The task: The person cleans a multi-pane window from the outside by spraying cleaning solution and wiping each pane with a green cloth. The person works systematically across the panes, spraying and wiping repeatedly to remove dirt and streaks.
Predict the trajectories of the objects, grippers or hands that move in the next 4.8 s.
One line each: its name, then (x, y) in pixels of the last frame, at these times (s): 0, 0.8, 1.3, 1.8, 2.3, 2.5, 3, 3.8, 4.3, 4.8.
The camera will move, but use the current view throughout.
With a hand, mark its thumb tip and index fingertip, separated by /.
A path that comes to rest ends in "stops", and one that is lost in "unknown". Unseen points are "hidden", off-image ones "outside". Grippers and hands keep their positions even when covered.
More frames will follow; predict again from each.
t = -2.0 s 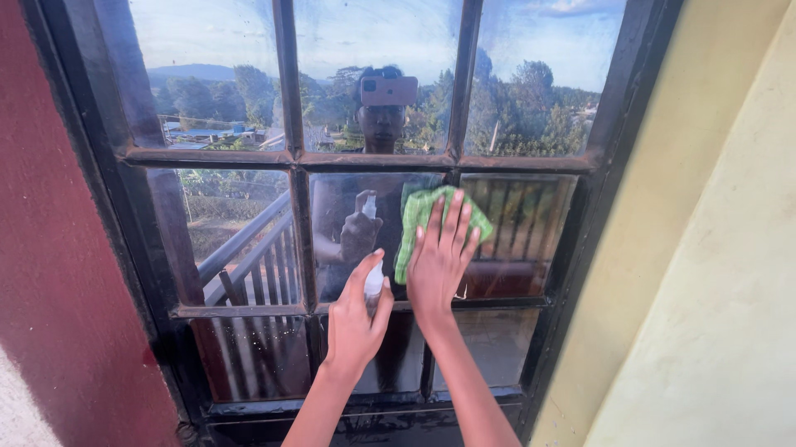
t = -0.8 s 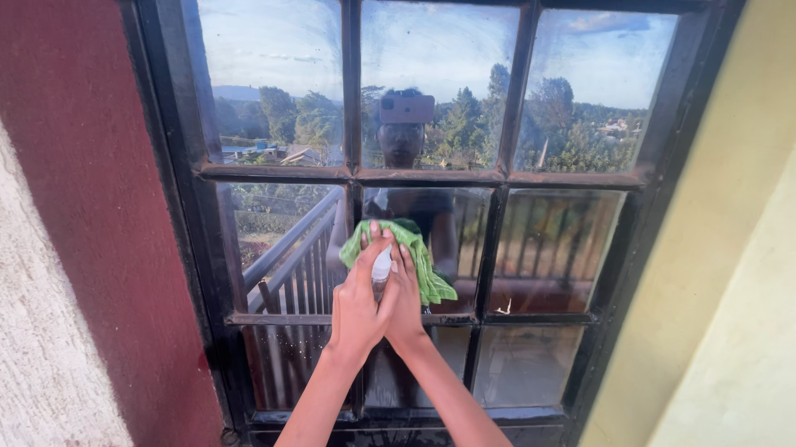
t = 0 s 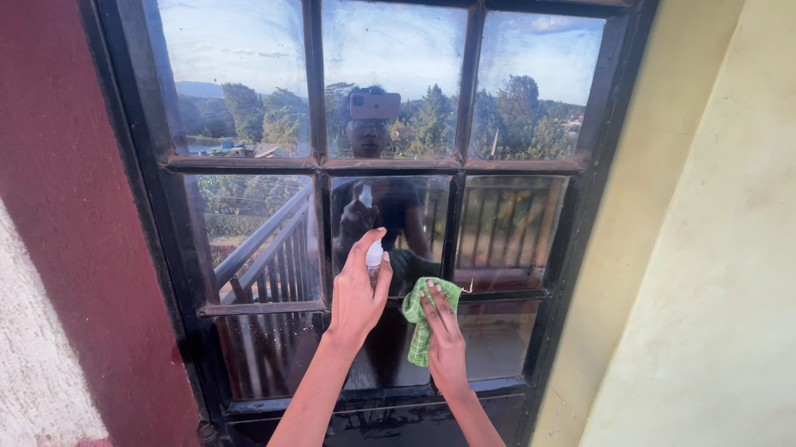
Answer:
small clear spray bottle: (373, 261) (330, 254) (312, 284) (311, 276) (340, 273) (331, 271) (299, 277) (306, 291) (362, 318) (368, 328)
green checked cloth: (428, 314) (448, 298) (385, 281) (357, 219) (443, 224) (429, 244) (376, 229) (415, 324) (422, 346) (406, 377)
left hand: (384, 258)/(379, 230) (340, 251)/(326, 224) (321, 283)/(309, 254) (320, 276)/(311, 246) (350, 268)/(340, 239) (343, 268)/(330, 239) (310, 275)/(295, 247) (319, 286)/(305, 258) (386, 318)/(361, 297) (378, 331)/(364, 315)
right hand: (440, 328)/(421, 293) (463, 294)/(466, 268) (386, 290)/(370, 251) (347, 223)/(332, 187) (436, 225)/(448, 185) (422, 241)/(445, 210) (362, 238)/(363, 193) (414, 325)/(396, 301) (439, 315)/(427, 297) (443, 328)/(399, 335)

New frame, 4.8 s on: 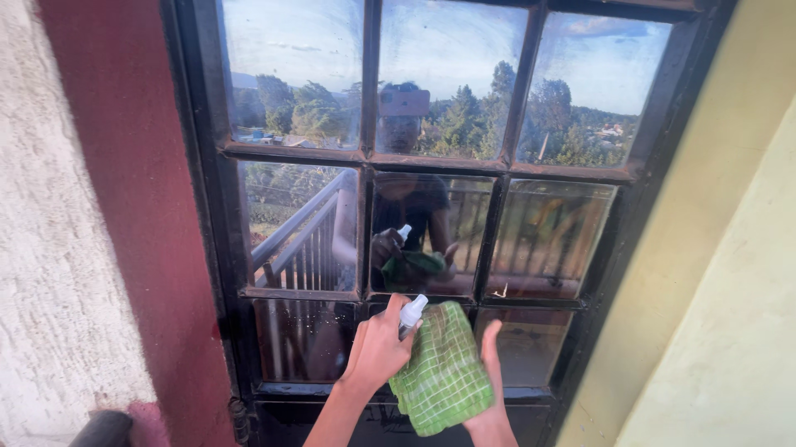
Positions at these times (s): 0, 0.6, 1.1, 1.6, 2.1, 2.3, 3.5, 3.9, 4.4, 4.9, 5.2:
small clear spray bottle: (408, 318) (310, 271) (310, 266) (250, 244) (246, 238) (271, 238) (219, 246) (222, 261) (218, 257) (251, 260) (256, 262)
green checked cloth: (442, 369) (408, 383) (416, 380) (418, 375) (408, 318) (396, 276) (258, 240) (281, 297) (242, 200) (327, 222) (338, 259)
left hand: (418, 322)/(405, 305) (333, 261)/(313, 235) (331, 259)/(314, 235) (262, 238)/(243, 214) (256, 232)/(241, 208) (277, 239)/(268, 211) (229, 249)/(217, 213) (230, 260)/(221, 227) (230, 261)/(218, 227) (258, 260)/(249, 227) (265, 263)/(255, 230)
right hand: (481, 325)/(437, 328) (422, 406)/(428, 370) (421, 364)/(409, 372) (425, 363)/(413, 363) (406, 324)/(412, 309) (383, 280)/(396, 263) (230, 273)/(230, 246) (239, 328)/(247, 301) (226, 208)/(227, 175) (309, 211)/(338, 182) (317, 253)/(345, 225)

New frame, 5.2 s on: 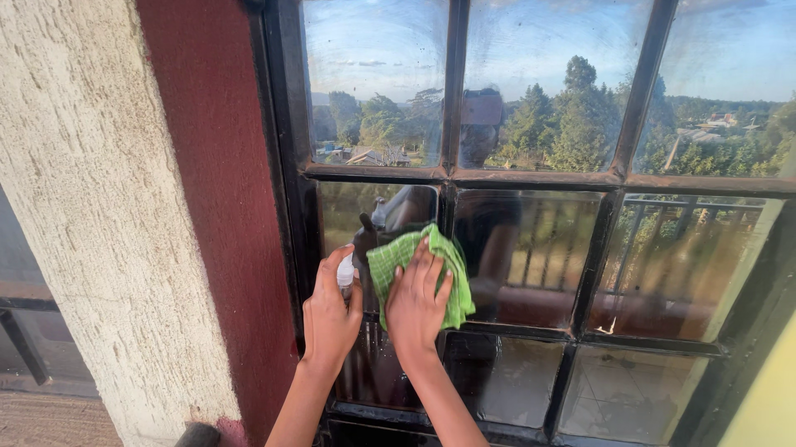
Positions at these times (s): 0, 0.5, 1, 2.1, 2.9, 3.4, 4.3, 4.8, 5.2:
small clear spray bottle: (346, 277) (330, 284) (303, 284) (388, 294) (512, 168) (537, 109) (544, 76) (533, 93) (530, 110)
green checked cloth: (422, 276) (393, 330) (343, 240) (462, 334) (609, 291) (637, 182) (558, 77) (656, 65) (642, 163)
left hand: (353, 278)/(345, 246) (339, 284)/(329, 253) (314, 284)/(304, 253) (399, 292)/(391, 264) (520, 169)/(519, 132) (541, 118)/(547, 71) (541, 92)/(555, 26) (529, 109)/(545, 48) (528, 127)/(539, 72)
right hand: (400, 268)/(429, 240) (352, 340)/(372, 311) (317, 246)/(319, 207) (447, 351)/(442, 321) (658, 274)/(641, 263) (688, 160)/(686, 145) (529, 86)/(528, 44) (635, 40)/outside (630, 145)/(673, 111)

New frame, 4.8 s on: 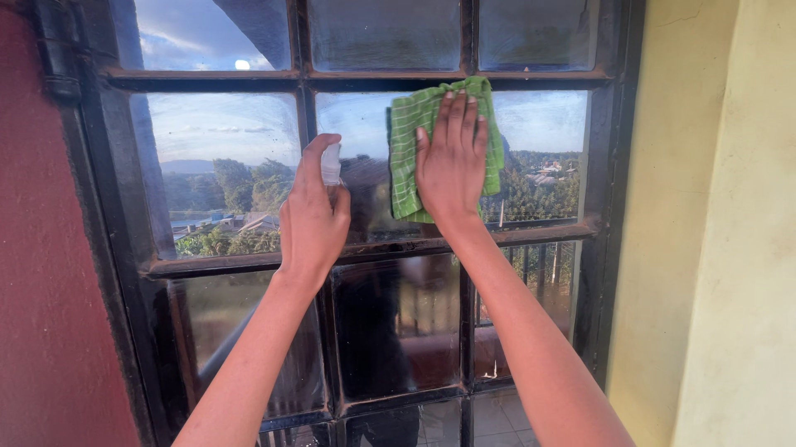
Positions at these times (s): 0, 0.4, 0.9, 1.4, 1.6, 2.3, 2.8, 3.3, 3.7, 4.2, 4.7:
small clear spray bottle: (331, 174) (332, 189) (334, 189) (314, 177) (310, 179) (296, 203) (300, 216) (298, 219) (309, 213) (371, 216) (430, 206)
green checked cloth: (444, 149) (451, 229) (459, 148) (394, 150) (372, 149) (368, 252) (413, 273) (436, 278) (359, 288) (449, 270) (481, 283)
left hand: (333, 188)/(330, 136) (335, 204)/(332, 156) (337, 205)/(334, 154) (318, 192)/(314, 137) (316, 194)/(310, 138) (301, 214)/(293, 163) (308, 227)/(298, 176) (301, 229)/(292, 181) (318, 223)/(309, 173) (374, 230)/(372, 181) (426, 220)/(438, 170)
right hand: (422, 130)/(453, 96) (438, 215)/(464, 185) (459, 130)/(463, 103) (385, 132)/(380, 117) (353, 142)/(345, 118) (327, 253)/(326, 226) (408, 268)/(394, 255) (435, 273)/(418, 251) (335, 284)/(323, 258) (440, 270)/(429, 244) (508, 267)/(499, 240)

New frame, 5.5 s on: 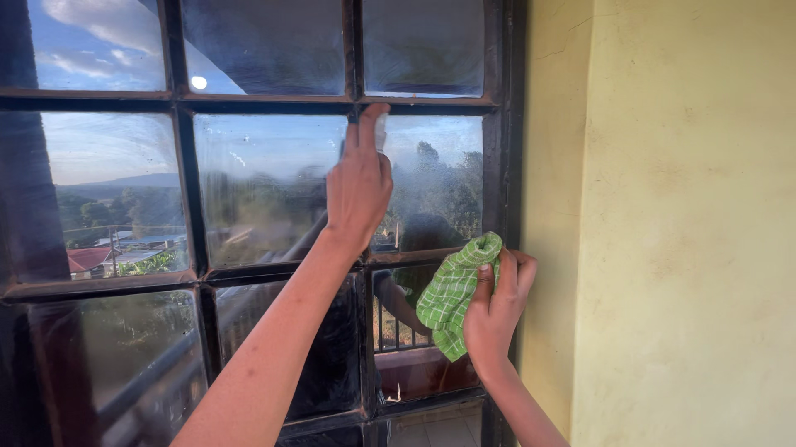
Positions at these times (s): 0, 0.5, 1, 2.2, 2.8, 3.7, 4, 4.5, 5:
small clear spray bottle: (379, 140) (341, 134) (335, 127) (352, 183) (323, 206) (352, 224) (351, 225) (378, 223) (383, 223)
green checked cloth: (458, 293) (457, 179) (389, 159) (484, 259) (389, 279) (469, 272) (484, 310) (467, 267) (480, 181)
left hand: (375, 157)/(376, 109) (337, 156)/(335, 101) (331, 144)/(332, 93) (350, 199)/(353, 151) (322, 221)/(322, 173) (350, 238)/(353, 189) (347, 240)/(350, 192) (372, 240)/(379, 192) (378, 239)/(386, 192)
right hand: (487, 267)/(492, 247) (460, 150)/(466, 135) (374, 145)/(373, 124) (475, 244)/(462, 236) (376, 262)/(373, 251) (469, 253)/(466, 247) (485, 265)/(486, 266) (464, 231)/(468, 219) (472, 143)/(469, 130)

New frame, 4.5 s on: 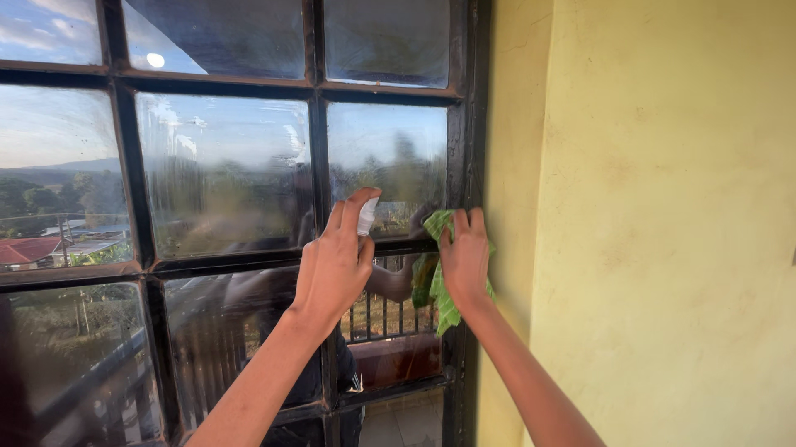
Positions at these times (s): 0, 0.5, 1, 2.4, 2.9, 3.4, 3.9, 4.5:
small clear spray bottle: (366, 223) (371, 224) (344, 225) (346, 247) (331, 235) (318, 221) (306, 220) (275, 263)
green checked cloth: (453, 267) (467, 182) (441, 292) (407, 262) (387, 223) (385, 304) (361, 264) (354, 320)
left hand: (359, 241)/(368, 192) (366, 240)/(374, 192) (339, 239)/(345, 191) (332, 260)/(350, 225) (316, 253)/(333, 210) (306, 238)/(320, 189) (294, 238)/(309, 187) (263, 283)/(275, 233)
right hand: (450, 231)/(454, 219) (459, 145)/(457, 131) (441, 246)/(442, 239) (417, 219)/(421, 215) (390, 187)/(389, 170) (373, 272)/(365, 252) (364, 228)/(351, 207) (346, 265)/(342, 263)

